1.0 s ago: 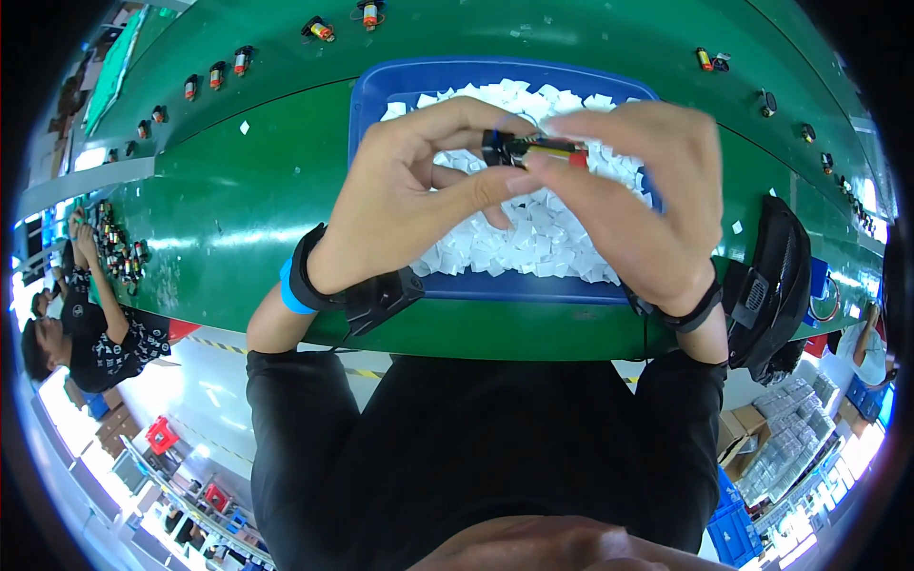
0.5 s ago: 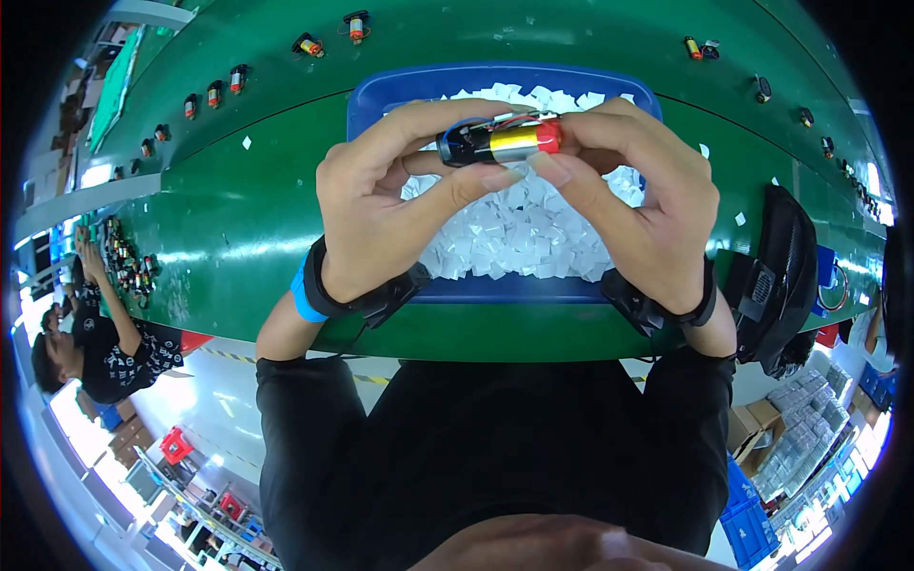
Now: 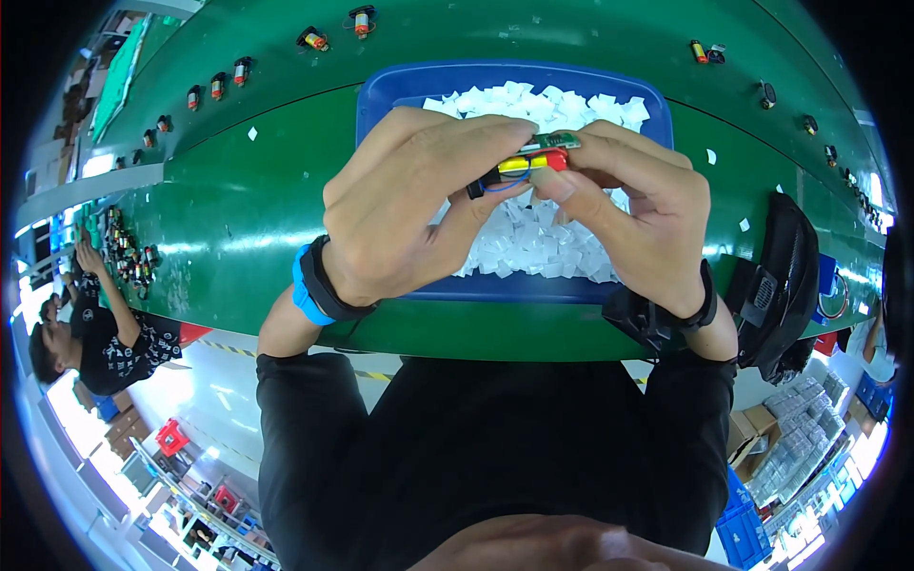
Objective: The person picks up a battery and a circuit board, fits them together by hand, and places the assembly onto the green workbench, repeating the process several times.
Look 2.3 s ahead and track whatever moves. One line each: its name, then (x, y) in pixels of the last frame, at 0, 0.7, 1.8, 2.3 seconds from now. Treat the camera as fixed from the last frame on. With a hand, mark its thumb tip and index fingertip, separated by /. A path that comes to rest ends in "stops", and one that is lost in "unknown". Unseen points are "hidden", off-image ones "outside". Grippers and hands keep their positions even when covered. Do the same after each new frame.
battery and circuit board assembly with red end and black cap: (520, 164) (505, 152) (513, 180) (525, 200)
left hand: (506, 172)/(521, 124) (520, 178)/(510, 128) (528, 207)/(516, 164) (537, 227)/(530, 184)
right hand: (542, 191)/(541, 160) (548, 199)/(548, 163) (559, 170)/(563, 156) (560, 183)/(552, 172)

